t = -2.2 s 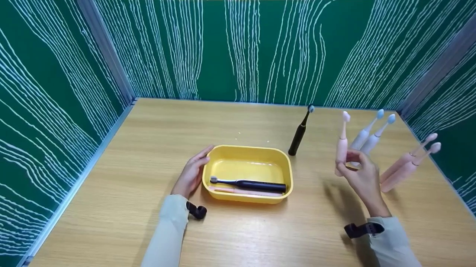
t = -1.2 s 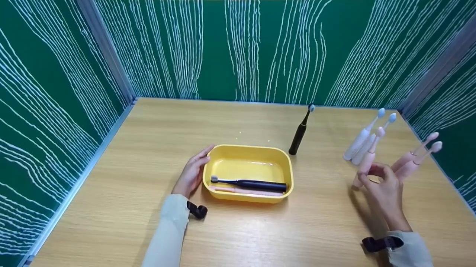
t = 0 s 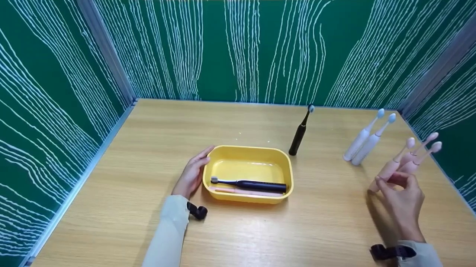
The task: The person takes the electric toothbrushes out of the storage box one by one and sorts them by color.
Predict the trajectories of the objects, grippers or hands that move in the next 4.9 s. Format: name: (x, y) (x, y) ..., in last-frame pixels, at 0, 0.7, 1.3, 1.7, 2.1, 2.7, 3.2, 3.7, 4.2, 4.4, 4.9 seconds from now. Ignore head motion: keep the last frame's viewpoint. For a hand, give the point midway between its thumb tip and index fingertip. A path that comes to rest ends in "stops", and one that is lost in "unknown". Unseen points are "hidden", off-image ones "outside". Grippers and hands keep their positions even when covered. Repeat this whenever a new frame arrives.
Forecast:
pink electric toothbrush: (390, 168) (398, 172) stops
right hand: (394, 174) (398, 176) (397, 177) (398, 177) (399, 176) (413, 173) (408, 170) (378, 164) (347, 157) (335, 156) (302, 159)

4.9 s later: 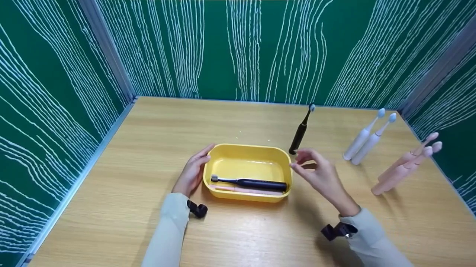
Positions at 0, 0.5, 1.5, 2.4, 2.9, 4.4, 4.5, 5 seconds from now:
right hand: (302, 158) (281, 166) (269, 177) (269, 183) (271, 185) (268, 184) (268, 184) (270, 180)

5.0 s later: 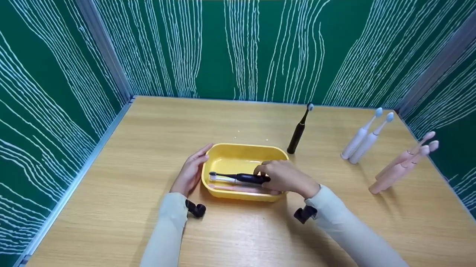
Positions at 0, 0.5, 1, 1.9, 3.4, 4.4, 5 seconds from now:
black electric toothbrush: (249, 178) (252, 164) (259, 149) (282, 134) (311, 135) stops
right hand: (268, 179) (271, 169) (276, 155) (296, 143) (317, 143) (315, 141) (314, 141)

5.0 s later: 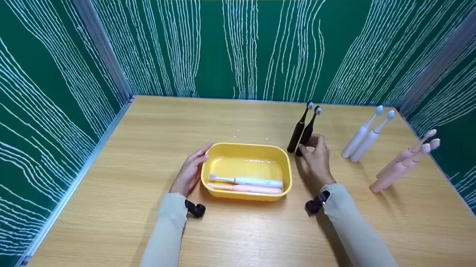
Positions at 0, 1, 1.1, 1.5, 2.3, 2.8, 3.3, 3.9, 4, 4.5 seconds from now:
right hand: (314, 140) (317, 139) (318, 139) (321, 137) (298, 139) (279, 148) (267, 158) (263, 170) (262, 173) (264, 179)

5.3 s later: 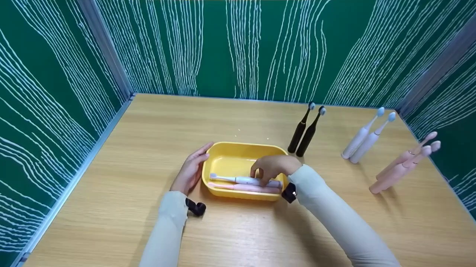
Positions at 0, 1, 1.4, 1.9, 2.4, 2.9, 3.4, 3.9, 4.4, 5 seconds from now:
white electric toothbrush: (248, 180) (250, 180) (250, 175) (253, 165) (259, 156) (268, 149) (281, 138) (298, 133) (320, 127) (335, 130)
right hand: (267, 182) (269, 180) (268, 176) (271, 168) (277, 160) (285, 153) (296, 146) (310, 141) (328, 135) (342, 137)

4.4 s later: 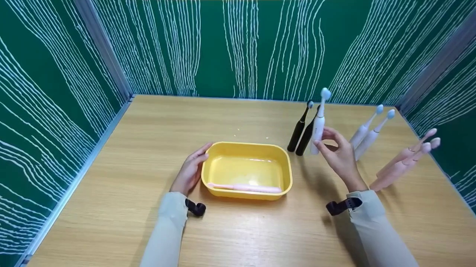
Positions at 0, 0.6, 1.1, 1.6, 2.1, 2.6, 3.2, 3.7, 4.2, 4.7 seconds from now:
white electric toothbrush: (319, 125) (334, 128) (341, 130) (345, 132) (348, 135) (349, 136) stops
right hand: (328, 133) (342, 135) (348, 137) (354, 140) (354, 141) (355, 143) (356, 143) (357, 144) (359, 144) (361, 145)

